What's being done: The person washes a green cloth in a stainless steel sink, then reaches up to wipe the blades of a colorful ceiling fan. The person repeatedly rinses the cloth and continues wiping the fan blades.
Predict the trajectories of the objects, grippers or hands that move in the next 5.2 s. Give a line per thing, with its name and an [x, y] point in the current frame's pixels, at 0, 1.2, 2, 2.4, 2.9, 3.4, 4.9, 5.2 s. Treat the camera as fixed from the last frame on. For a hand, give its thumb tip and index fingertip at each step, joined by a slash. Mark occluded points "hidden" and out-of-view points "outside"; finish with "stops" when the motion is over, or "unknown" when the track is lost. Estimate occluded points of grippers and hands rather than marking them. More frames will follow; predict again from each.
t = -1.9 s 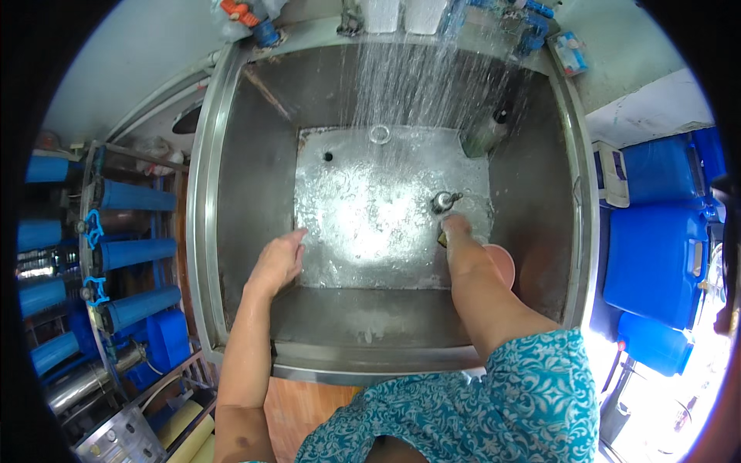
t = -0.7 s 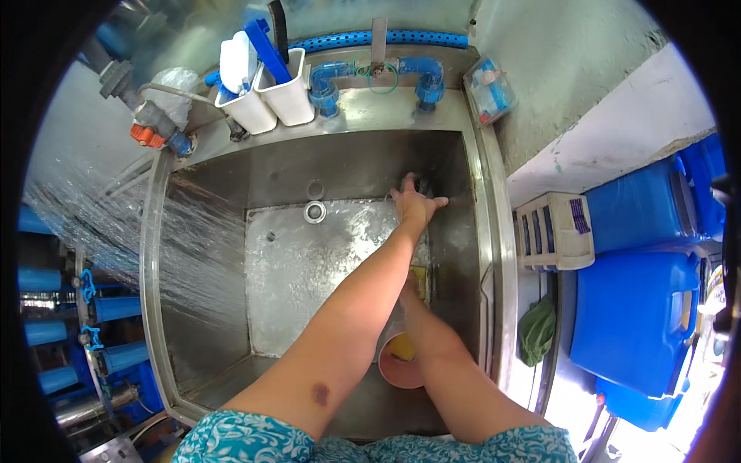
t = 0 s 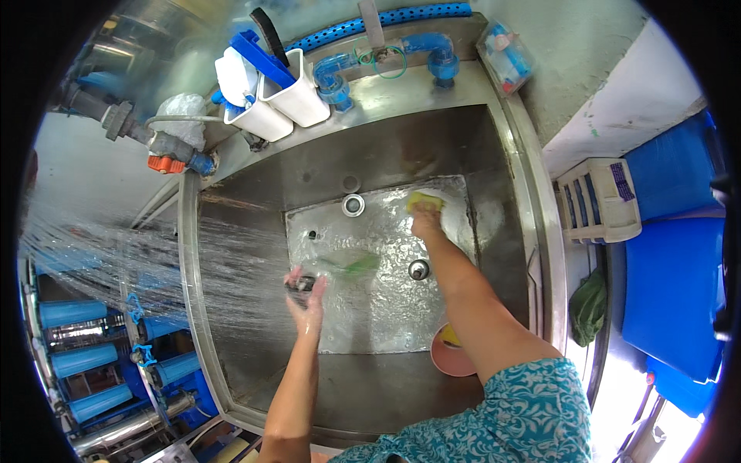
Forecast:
green soap bottle with black pump: [338, 271] [329, 307] [338, 305] [337, 305] [346, 286] [335, 312] [294, 285] [287, 315]
yellow-green scouring sponge: [424, 203] [430, 224] [383, 128] [373, 78] [386, 121] [442, 176] [439, 281] [439, 281]
left hand: [325, 279]/[303, 269] [303, 311]/[287, 313] [311, 313]/[296, 312] [320, 309]/[302, 306] [324, 291]/[304, 291] [308, 321]/[292, 321] [276, 296]/[262, 293] [279, 307]/[267, 305]
right hand: [416, 222]/[415, 209] [437, 224]/[436, 219] [390, 135]/[415, 117] [384, 104]/[374, 90] [398, 135]/[407, 116] [433, 172]/[442, 168] [399, 236]/[414, 226] [327, 243]/[314, 230]

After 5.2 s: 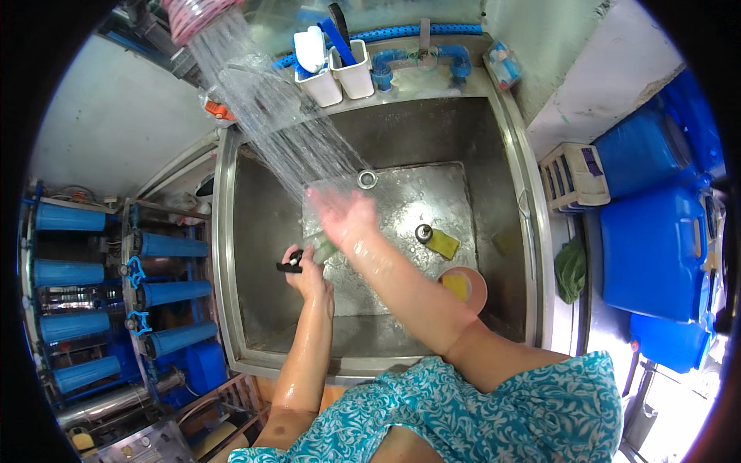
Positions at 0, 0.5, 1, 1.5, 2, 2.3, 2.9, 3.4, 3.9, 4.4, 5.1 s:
green soap bottle with black pump: [317, 251] [370, 194] [432, 176] [457, 156] stops
yellow-green scouring sponge: [441, 243] [441, 243] [441, 243] [441, 243] [441, 243] [441, 243] [441, 243] [456, 228] [430, 299] [471, 259] [467, 268]
pink bowl with yellow sponge: [462, 291] [462, 291] [462, 291] [462, 291] [462, 291] [462, 291] [462, 291] [451, 295] [389, 284] [338, 285] [371, 279]
left hand: [310, 245]/[297, 246] [377, 194]/[364, 185] [392, 199]/[381, 185] [337, 208]/[354, 213] [308, 136]/[340, 122] [310, 198]/[328, 183] [341, 234]/[340, 239] [442, 307]/[426, 295] [371, 285]/[372, 281] [313, 295]/[320, 281] [344, 292]/[352, 276]
right hand: [362, 189]/[350, 179] [383, 207]/[371, 170] [435, 183]/[434, 156] [448, 169]/[472, 159] [421, 100]/[413, 106] [390, 184]/[376, 182] [454, 236]/[457, 233] [448, 256]/[450, 255] [418, 285]/[422, 282] [457, 254]/[463, 249] [453, 271]/[459, 269]

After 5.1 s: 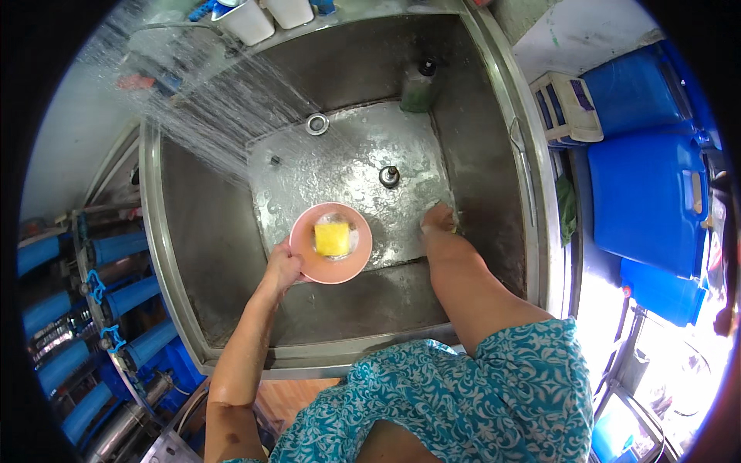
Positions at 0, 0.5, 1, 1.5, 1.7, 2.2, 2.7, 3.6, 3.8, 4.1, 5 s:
yellow-green scouring sponge: [441, 212] [392, 241] [339, 273] [432, 292] [292, 330] [275, 311] [265, 299] hidden hidden hidden [243, 126]
pink bowl with yellow sponge: [331, 243] [422, 213] [437, 221] stops
left hand: [304, 259]/[311, 238] [403, 218]/[403, 206] [346, 205]/[343, 199] [221, 299]/[220, 281] [216, 321]/[210, 303] [212, 347]/[204, 332] [206, 345]/[200, 333] [247, 114]/[269, 98] [268, 91]/[300, 83] [252, 88]/[295, 78] [267, 130]/[290, 126]
right hand: [426, 215]/[432, 213] [410, 244]/[414, 235] [334, 281]/[330, 268] [426, 291]/[438, 282] [314, 323]/[310, 319] [387, 268]/[390, 270] [275, 297]/[275, 292] [248, 124]/[256, 104] [274, 86]/[273, 82] [268, 79]/[264, 70] [257, 73]/[248, 91]

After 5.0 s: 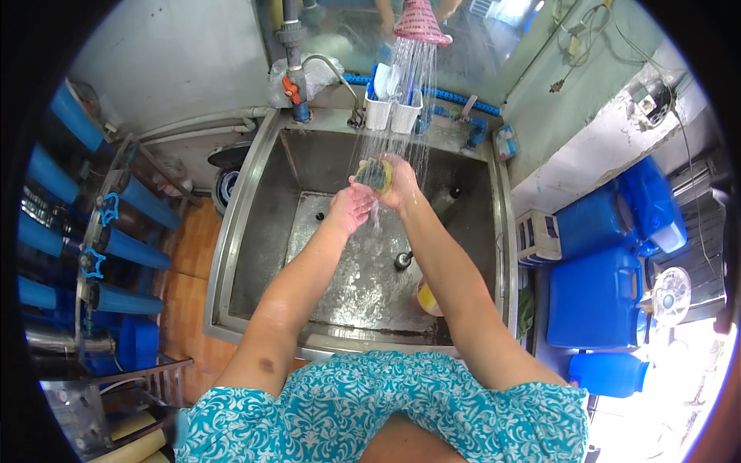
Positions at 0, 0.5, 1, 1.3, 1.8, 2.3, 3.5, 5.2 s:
yellow-green scouring sponge: [373, 176] [399, 164] [393, 179] [429, 166] [477, 151] [506, 130] [490, 144] [490, 144]
green cloth: [526, 309] [526, 309] [526, 309] [526, 309] [526, 309] [526, 309] [526, 309] [419, 202]
left hand: [356, 187]/[368, 193] [378, 190]/[385, 191] [364, 186]/[373, 192] [320, 135]/[332, 142] [278, 93]/[301, 102] [279, 108]/[297, 110] [283, 82]/[292, 97] [447, 207]/[429, 202]
right hand: [382, 152]/[369, 158] [381, 154]/[380, 168] [392, 162]/[385, 163] [385, 159]/[383, 176] [473, 154]/[483, 149] [505, 135]/[506, 135] [371, 165]/[374, 179] [462, 197]/[433, 200]

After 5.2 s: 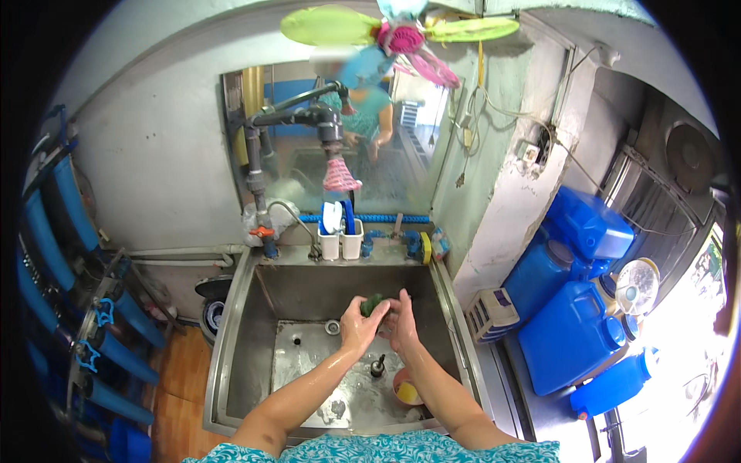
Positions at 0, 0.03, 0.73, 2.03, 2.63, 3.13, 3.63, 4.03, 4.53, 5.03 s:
green cloth: [373, 307] [370, 308] [321, 345] [342, 332] [346, 317] [312, 333] [339, 302] [443, 236] [461, 100] [414, 66]
left hand: [388, 302]/[376, 303] [385, 304]/[374, 306] [334, 318]/[333, 319] [332, 263]/[355, 275] [312, 276]/[315, 270] [324, 269]/[332, 254] [299, 276]/[296, 269] [395, 251]/[400, 223] [343, 61]/[330, 35] [396, 30]/[378, 15]
right hand: [404, 293]/[385, 304] [399, 295]/[379, 305] [304, 358]/[307, 354] [376, 308]/[389, 311] [392, 307]/[388, 302] [331, 332]/[327, 339] [395, 280]/[391, 281] [441, 231]/[439, 208] [450, 92]/[481, 78] [413, 53]/[419, 43]

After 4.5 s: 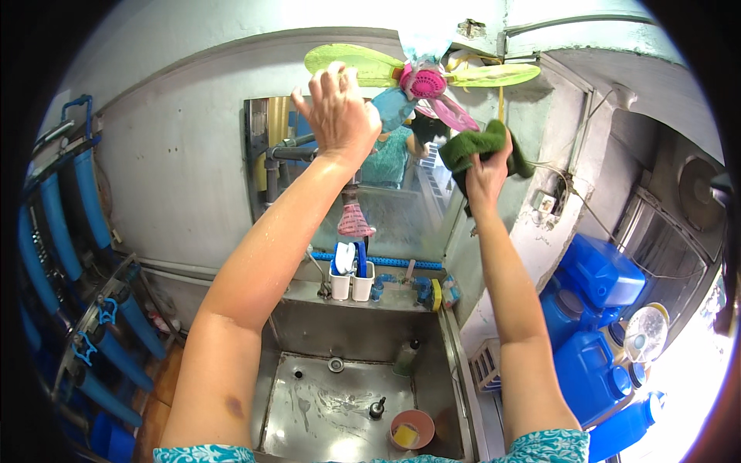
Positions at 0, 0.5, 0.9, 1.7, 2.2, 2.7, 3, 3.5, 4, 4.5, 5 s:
green cloth: [480, 153] [435, 115] [478, 155] [451, 113] [446, 119] [472, 140] [439, 121] [432, 156] [464, 100] [483, 129] [439, 122]
left hand: [364, 106]/[353, 78] [419, 76]/[402, 58] [426, 78]/[403, 67] [426, 72]/[402, 58] [419, 67]/[401, 54] [414, 68]/[393, 60] [417, 72]/[391, 71] [412, 64]/[393, 59] [415, 60]/[397, 54] [410, 65]/[399, 61] [417, 64]/[390, 60]
right hand: [469, 144]/[501, 130] [435, 100]/[441, 90] [484, 135]/[483, 128] [440, 88]/[453, 84] [445, 95]/[439, 85] [486, 112]/[481, 107] [468, 95]/[457, 85] [437, 133]/[438, 125] [445, 88]/[457, 66] [484, 106]/[481, 100] [429, 89]/[435, 80]

